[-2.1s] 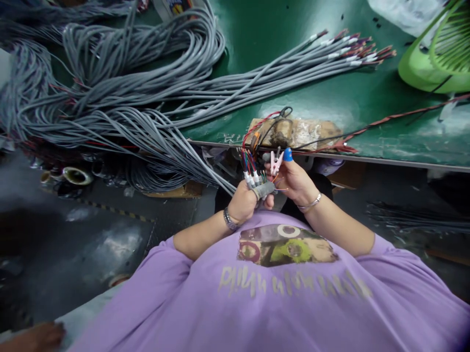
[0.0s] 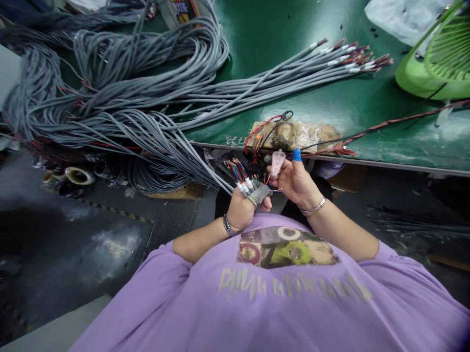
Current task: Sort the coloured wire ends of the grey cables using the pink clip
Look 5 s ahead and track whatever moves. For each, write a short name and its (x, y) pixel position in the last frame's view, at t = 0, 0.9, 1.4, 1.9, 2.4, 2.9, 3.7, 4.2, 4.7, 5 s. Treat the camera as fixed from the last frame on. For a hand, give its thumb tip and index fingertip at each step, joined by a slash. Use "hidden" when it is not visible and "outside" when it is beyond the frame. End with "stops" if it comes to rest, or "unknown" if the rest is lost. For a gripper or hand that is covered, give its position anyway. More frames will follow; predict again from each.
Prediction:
bunch of grey cables with coloured wire ends: (247, 186) (251, 182) (250, 183) (252, 191) (256, 193) (250, 187) (256, 184) (254, 191) (251, 189) (247, 186)
left hand: (269, 186)/(267, 195) (272, 181)/(270, 191) (270, 183)/(268, 191) (272, 192)/(268, 205) (278, 197)/(271, 208) (271, 188)/(268, 198) (275, 187)/(271, 198) (276, 192)/(271, 203) (270, 190)/(269, 202) (266, 187)/(266, 197)
right hand: (294, 143)/(273, 162) (283, 144)/(272, 159) (292, 147)/(272, 163) (271, 188)/(271, 188) (268, 190)/(269, 190) (290, 151)/(277, 169) (294, 154)/(276, 172) (272, 187)/(274, 186) (269, 188)/(270, 189) (267, 184)/(271, 186)

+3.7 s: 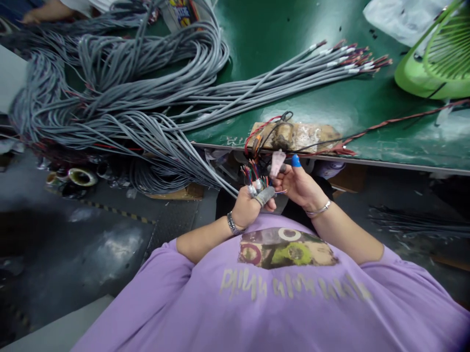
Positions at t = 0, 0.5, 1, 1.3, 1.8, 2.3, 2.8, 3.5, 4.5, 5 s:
bunch of grey cables with coloured wire ends: (256, 184) (254, 191) (251, 188) (247, 186) (247, 182) (254, 181) (244, 184) (255, 183) (241, 181) (246, 181)
left hand: (276, 187)/(271, 198) (276, 192)/(272, 202) (270, 190)/(269, 202) (267, 187)/(266, 197) (269, 183)/(268, 190) (275, 182)/(271, 192) (266, 183)/(265, 191) (269, 184)/(262, 188) (260, 182)/(259, 191) (264, 183)/(262, 191)
right hand: (294, 154)/(276, 172) (272, 186)/(274, 186) (269, 187)/(270, 189) (267, 183)/(272, 186) (290, 149)/(275, 168) (284, 145)/(272, 162) (295, 142)/(272, 164) (285, 147)/(272, 160) (287, 159)/(280, 178) (286, 169)/(279, 177)

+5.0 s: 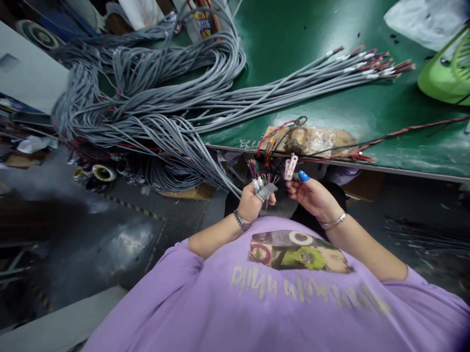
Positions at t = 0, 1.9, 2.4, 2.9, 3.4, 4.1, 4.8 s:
bunch of grey cables with coloured wire ends: (258, 183) (277, 199) (265, 196) (266, 194) (266, 190) (264, 189) (260, 189)
left hand: (275, 185)/(272, 193) (281, 202)/(286, 199) (282, 201)/(278, 201) (282, 196)/(276, 204) (283, 193)/(274, 200) (281, 191)/(275, 200) (278, 189)/(273, 196)

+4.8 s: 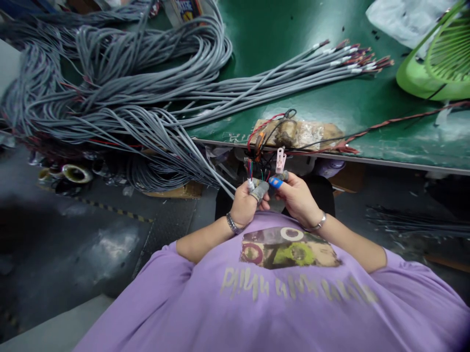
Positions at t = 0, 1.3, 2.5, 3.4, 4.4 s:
left hand: (270, 183)/(264, 191) (277, 181)/(268, 190) (276, 185)/(268, 192) (279, 183)/(270, 192) (275, 179)/(267, 187)
right hand: (269, 180)/(275, 182) (292, 148)/(280, 166) (283, 147)/(274, 158) (289, 140)/(275, 156) (287, 144)/(275, 157)

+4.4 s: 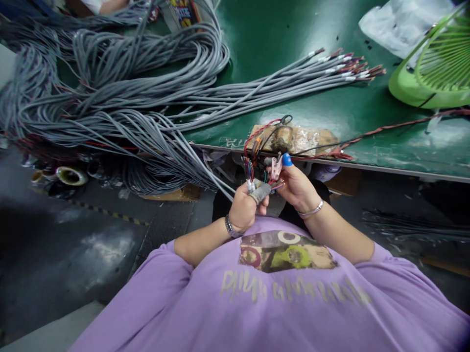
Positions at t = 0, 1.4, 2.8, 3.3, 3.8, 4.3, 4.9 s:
bunch of grey cables with coloured wire ends: (251, 184) (251, 186) (266, 202) (257, 191) (247, 190) stops
left hand: (271, 185)/(264, 193) (270, 184)/(263, 191) (284, 209)/(271, 210) (273, 195)/(267, 204) (265, 190)/(262, 198) (267, 193)/(265, 202) (264, 190)/(261, 199)
right hand: (284, 150)/(272, 163) (287, 148)/(270, 165) (270, 198)/(272, 198) (271, 193)/(274, 191) (265, 187)/(271, 189) (261, 186)/(265, 190) (266, 190)/(270, 191)

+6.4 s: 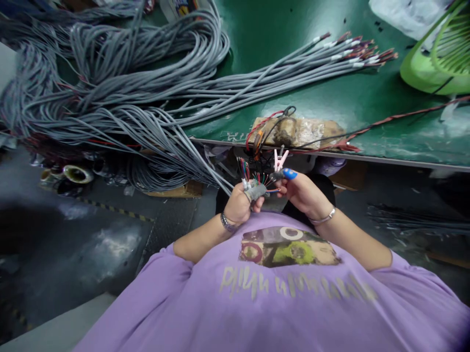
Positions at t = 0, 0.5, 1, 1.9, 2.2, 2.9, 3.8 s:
bunch of grey cables with coloured wire ends: (248, 183) (253, 174) (255, 174) (253, 176) (254, 175) (254, 180) (256, 179)
left hand: (266, 185)/(260, 195) (273, 181)/(269, 187) stops
right hand: (282, 169)/(280, 180) (288, 141)/(274, 158) (287, 141)/(277, 157) (284, 148)/(275, 159) (288, 140)/(273, 158) (295, 138)/(275, 157) (285, 138)/(275, 154)

